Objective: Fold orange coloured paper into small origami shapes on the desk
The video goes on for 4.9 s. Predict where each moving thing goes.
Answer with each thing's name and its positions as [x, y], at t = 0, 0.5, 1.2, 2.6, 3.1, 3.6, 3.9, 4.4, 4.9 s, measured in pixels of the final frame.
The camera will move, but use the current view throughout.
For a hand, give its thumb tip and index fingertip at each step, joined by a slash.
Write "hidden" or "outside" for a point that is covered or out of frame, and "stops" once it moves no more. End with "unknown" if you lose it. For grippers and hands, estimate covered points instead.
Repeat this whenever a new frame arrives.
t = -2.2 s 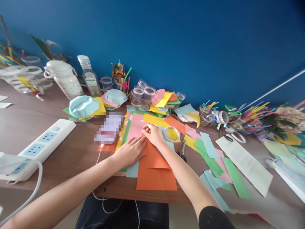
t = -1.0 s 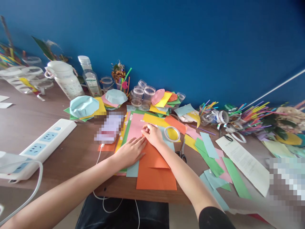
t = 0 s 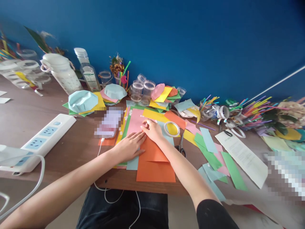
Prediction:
orange paper sheet: [154, 158] [154, 158] [154, 157] [153, 160] [151, 161] [150, 161] [152, 162] [153, 166] [152, 163]
left hand: [145, 150]/[147, 136] [146, 150]/[147, 136] [145, 150]/[146, 136] [146, 151]/[148, 135] [145, 152]/[148, 133] [145, 152]/[148, 132] [146, 148]/[148, 132] [157, 158]/[158, 139] [152, 148]/[153, 131]
right hand: [142, 127]/[143, 124] [142, 127]/[143, 124] [143, 125]/[143, 124] [166, 152]/[164, 147] [165, 162]/[161, 152] [155, 155]/[153, 146] [169, 172]/[165, 161] [169, 174]/[165, 162] [173, 181]/[168, 171]

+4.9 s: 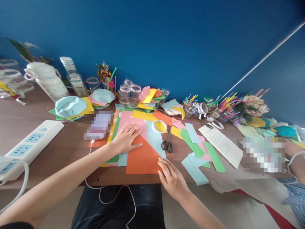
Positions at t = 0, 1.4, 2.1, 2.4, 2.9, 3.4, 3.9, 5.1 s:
orange paper sheet: [142, 158] [138, 140] stops
left hand: [142, 144]/[142, 129] [134, 159]/[139, 145] [133, 144]/[136, 132] [136, 159]/[143, 148] [136, 169]/[142, 150] [135, 169]/[142, 150] [135, 169]/[143, 150] [128, 149]/[132, 147]
right hand: [162, 171]/[157, 163] [149, 150]/[146, 146] [150, 144]/[150, 138] [151, 144]/[150, 138] [151, 144]/[151, 137] [152, 147]/[151, 137] [140, 165]/[139, 151] [155, 162]/[153, 152]

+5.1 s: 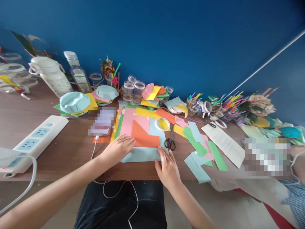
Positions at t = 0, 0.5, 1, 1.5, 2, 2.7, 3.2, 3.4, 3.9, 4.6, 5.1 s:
orange paper sheet: [142, 137] [142, 136] [141, 141] [136, 144] [136, 145] [144, 140] [141, 144] [141, 143] [146, 138] [139, 144] [137, 143]
left hand: [132, 146]/[135, 144] [132, 141]/[133, 145] [135, 124]/[131, 131] [144, 132]/[143, 135] [142, 132]/[141, 134] [131, 127]/[130, 128] [146, 130]/[146, 133] [144, 131]/[144, 132] [127, 131]/[126, 132] [145, 131]/[146, 133] [142, 130]/[143, 132]
right hand: [158, 159]/[157, 149] [160, 154]/[158, 146] [160, 128]/[158, 122] [147, 132]/[144, 127] [145, 132]/[144, 129] [154, 127]/[155, 126] [150, 130]/[151, 129] [151, 130]/[152, 128] [156, 127]/[158, 126] [152, 131]/[152, 128] [153, 127]/[155, 123]

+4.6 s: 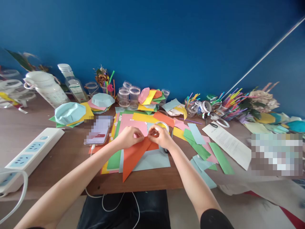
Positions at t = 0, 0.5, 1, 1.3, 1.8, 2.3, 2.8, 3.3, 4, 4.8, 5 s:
orange paper sheet: [136, 151] [134, 151] [136, 152] [137, 150] [140, 145] [137, 149] [137, 150] [141, 147] [139, 148] [141, 147] [142, 142]
left hand: [142, 138]/[143, 139] [139, 136]/[140, 139] [142, 136]/[143, 138] [136, 138]/[137, 141] [122, 138]/[122, 139] [143, 133]/[144, 135] [142, 134]/[144, 136] [131, 138]/[131, 140] [143, 132]/[145, 134] [130, 138]/[131, 140] [124, 138]/[123, 140]
right hand: [149, 137]/[149, 133] [150, 133]/[152, 129] [147, 135]/[147, 132] [148, 134]/[149, 132] [152, 132]/[154, 129] [149, 134]/[149, 131] [149, 133]/[150, 131] [152, 131]/[154, 129] [150, 132]/[152, 130] [153, 130]/[156, 128] [155, 129]/[157, 126]

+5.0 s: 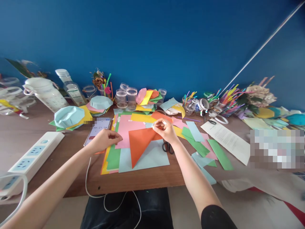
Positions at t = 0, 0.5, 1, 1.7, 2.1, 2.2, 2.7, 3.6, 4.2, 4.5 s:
orange paper sheet: [141, 141] [138, 150] [137, 151] [134, 150] [135, 149] [137, 147] [137, 144] [136, 152] [129, 149] [133, 152]
left hand: [122, 138]/[122, 140] [142, 134]/[143, 137] [142, 135]/[143, 138] [138, 135]/[139, 137] [138, 134]/[139, 137] [135, 135]/[136, 137] [125, 130]/[125, 131] [142, 137]/[143, 139] [135, 136]/[135, 138] [139, 137]/[139, 140]
right hand: [153, 128]/[155, 125] [147, 132]/[147, 129] [148, 134]/[146, 127] [146, 134]/[146, 126] [147, 133]/[148, 127] [149, 131]/[149, 126] [150, 130]/[151, 125] [148, 135]/[146, 128] [151, 132]/[152, 125] [148, 133]/[150, 128]

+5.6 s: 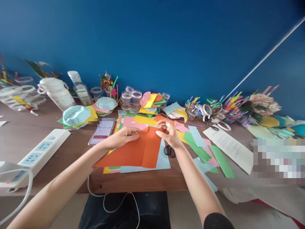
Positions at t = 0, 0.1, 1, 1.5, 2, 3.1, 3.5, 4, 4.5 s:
orange paper sheet: [136, 150] [138, 151] [139, 159] [140, 162] [139, 157] [138, 155] [138, 153] [137, 149] [135, 147]
left hand: [141, 136]/[142, 137] [141, 138]/[141, 141] [146, 138]/[144, 140] [147, 139]/[144, 142] [147, 137]/[144, 140] [141, 132]/[141, 135] [139, 130]/[139, 133] [136, 127]/[136, 129] [135, 126]/[135, 124]
right hand: [156, 132]/[157, 126] [156, 133]/[157, 127] [149, 136]/[149, 131] [147, 138]/[147, 132] [147, 134]/[150, 131] [147, 134]/[152, 132] [148, 134]/[153, 129] stops

